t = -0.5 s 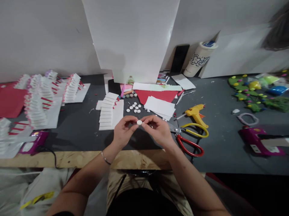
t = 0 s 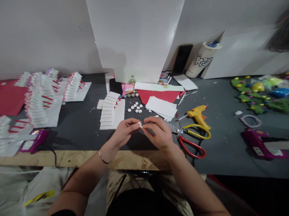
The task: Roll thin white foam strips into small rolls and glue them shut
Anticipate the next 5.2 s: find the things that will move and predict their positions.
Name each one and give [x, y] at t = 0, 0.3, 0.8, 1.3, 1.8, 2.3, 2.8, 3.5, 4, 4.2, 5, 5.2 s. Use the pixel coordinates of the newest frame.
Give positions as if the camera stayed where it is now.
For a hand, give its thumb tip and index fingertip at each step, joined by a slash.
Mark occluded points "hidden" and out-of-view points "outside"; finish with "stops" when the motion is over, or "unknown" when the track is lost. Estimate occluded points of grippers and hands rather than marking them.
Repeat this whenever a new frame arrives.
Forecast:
small white foam roll: [140, 124] [139, 126] [137, 130] [137, 129] [137, 125] [137, 126] [137, 125] [136, 122] [137, 122] stops
left hand: [141, 126]/[140, 125] [141, 128]/[140, 127] [138, 132]/[138, 131] [138, 131]/[139, 131] [137, 127]/[137, 126] [136, 128]/[137, 128] [135, 127]/[136, 127] [134, 124]/[136, 123] [135, 124]/[136, 123] [137, 124]/[139, 124] [140, 123]/[142, 119] [140, 123]/[140, 120]
right hand: [144, 128]/[141, 129] [144, 132]/[139, 131] [143, 132]/[139, 134] [141, 130]/[139, 132] [141, 126]/[141, 128] [142, 126]/[143, 128] [142, 126]/[139, 129] [143, 124]/[138, 124] [141, 123]/[140, 122] [141, 123]/[144, 120] [142, 122]/[147, 122] [142, 123]/[146, 122]

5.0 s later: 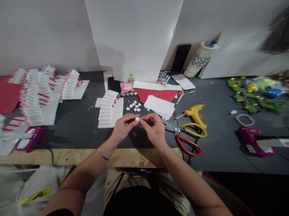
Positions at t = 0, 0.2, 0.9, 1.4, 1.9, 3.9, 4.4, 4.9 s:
yellow hot glue gun: [194, 112] [194, 112] [194, 111] [241, 119] hidden hidden [173, 136] [174, 135]
right hand: [141, 120]/[146, 120] [140, 121]/[144, 120] [192, 118]/[196, 117] [227, 125]/[229, 123] unknown

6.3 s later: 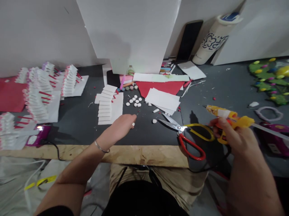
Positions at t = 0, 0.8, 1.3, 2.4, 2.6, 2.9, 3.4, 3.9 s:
yellow hot glue gun: [229, 118] [229, 115] [223, 115] [215, 113] [210, 113] stops
right hand: [214, 118]/[212, 125] [215, 113]/[213, 121] [209, 119]/[212, 121] [206, 118]/[218, 118] [202, 120]/[214, 117] [203, 122]/[215, 114] [199, 125]/[206, 115] [142, 127]/[139, 122]

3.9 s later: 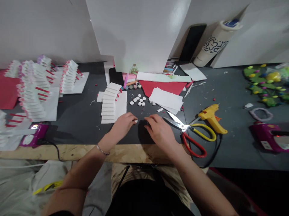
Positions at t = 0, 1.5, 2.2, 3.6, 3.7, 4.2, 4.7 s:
small white foam roll: [136, 121] hidden [136, 110] stops
yellow hot glue gun: [210, 115] [210, 115] [210, 115] [210, 115] [210, 115] [209, 113] [218, 113]
scissors with red and yellow handles: [186, 128] [186, 128] [186, 128] [182, 122] [183, 121] [187, 122] [187, 122]
thin white foam sheet: [167, 99] [167, 99] [165, 100] [164, 97] [164, 95] [159, 87] [149, 90]
left hand: [135, 121]/[137, 122] [129, 108]/[130, 109] [133, 103]/[134, 105] [162, 103]/[161, 105] [161, 99]/[161, 101] [156, 90]/[154, 93] [143, 88]/[140, 89]
right hand: [147, 125]/[144, 120] [146, 107]/[144, 98] [177, 97]/[176, 97] [174, 121]/[178, 111] [175, 118]/[179, 109] [209, 120]/[214, 114] [188, 106]/[193, 92]

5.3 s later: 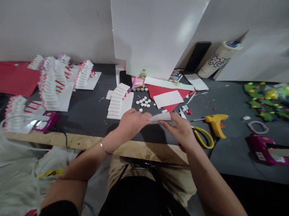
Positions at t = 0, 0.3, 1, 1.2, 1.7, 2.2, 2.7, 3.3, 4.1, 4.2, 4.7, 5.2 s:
thin white foam sheet: [158, 118] [149, 136] [151, 131] [152, 131] [153, 131] [152, 132] [155, 132] [145, 109] [147, 113] [147, 113] [149, 115] [143, 109]
left hand: [148, 121]/[147, 121] [139, 139]/[141, 139] [138, 132]/[136, 133] [137, 130]/[136, 131] [137, 129]/[136, 130] [138, 128]/[137, 128] [155, 134]/[154, 125] [152, 108]/[151, 109] [145, 106]/[144, 114] [146, 107]/[144, 115] [150, 110]/[149, 115] [142, 102]/[144, 105]
right hand: [160, 122]/[158, 120] [167, 141]/[156, 138] [164, 137]/[164, 138] [164, 133]/[166, 137] [165, 130]/[170, 137] [165, 131]/[170, 137] [164, 130]/[164, 132] [152, 111]/[155, 107] [148, 115]/[147, 117] [148, 115]/[147, 117] [148, 113]/[148, 116] [162, 120]/[163, 115]

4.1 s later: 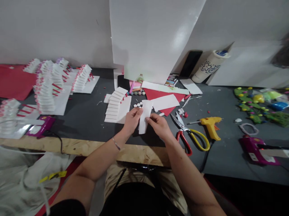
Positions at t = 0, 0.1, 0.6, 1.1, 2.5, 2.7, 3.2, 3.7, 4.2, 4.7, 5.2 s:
scissors with red and yellow handles: [183, 128] [183, 128] [183, 128] [183, 128] [183, 127] [183, 129] [172, 147] [162, 151] [161, 146] stops
thin white foam sheet: [145, 116] [145, 116] [147, 118] [141, 112] [139, 107] [140, 108] [140, 109] [143, 110] [147, 113] stops
left hand: [143, 109]/[142, 117] [144, 110]/[142, 118] [148, 113]/[147, 118] [141, 105]/[142, 108] [139, 106]/[139, 107] [139, 106]/[139, 107] [141, 107]/[141, 109] [144, 109]/[145, 108] [148, 113]/[149, 113] stops
right hand: [146, 119]/[145, 120] [146, 119]/[145, 121] [146, 117]/[146, 119] [160, 123]/[161, 118] [185, 138]/[188, 131] [187, 142]/[190, 132] [176, 168]/[164, 151] [178, 160]/[155, 157] [174, 149]/[151, 150] [174, 147]/[152, 152] [173, 151]/[153, 155]

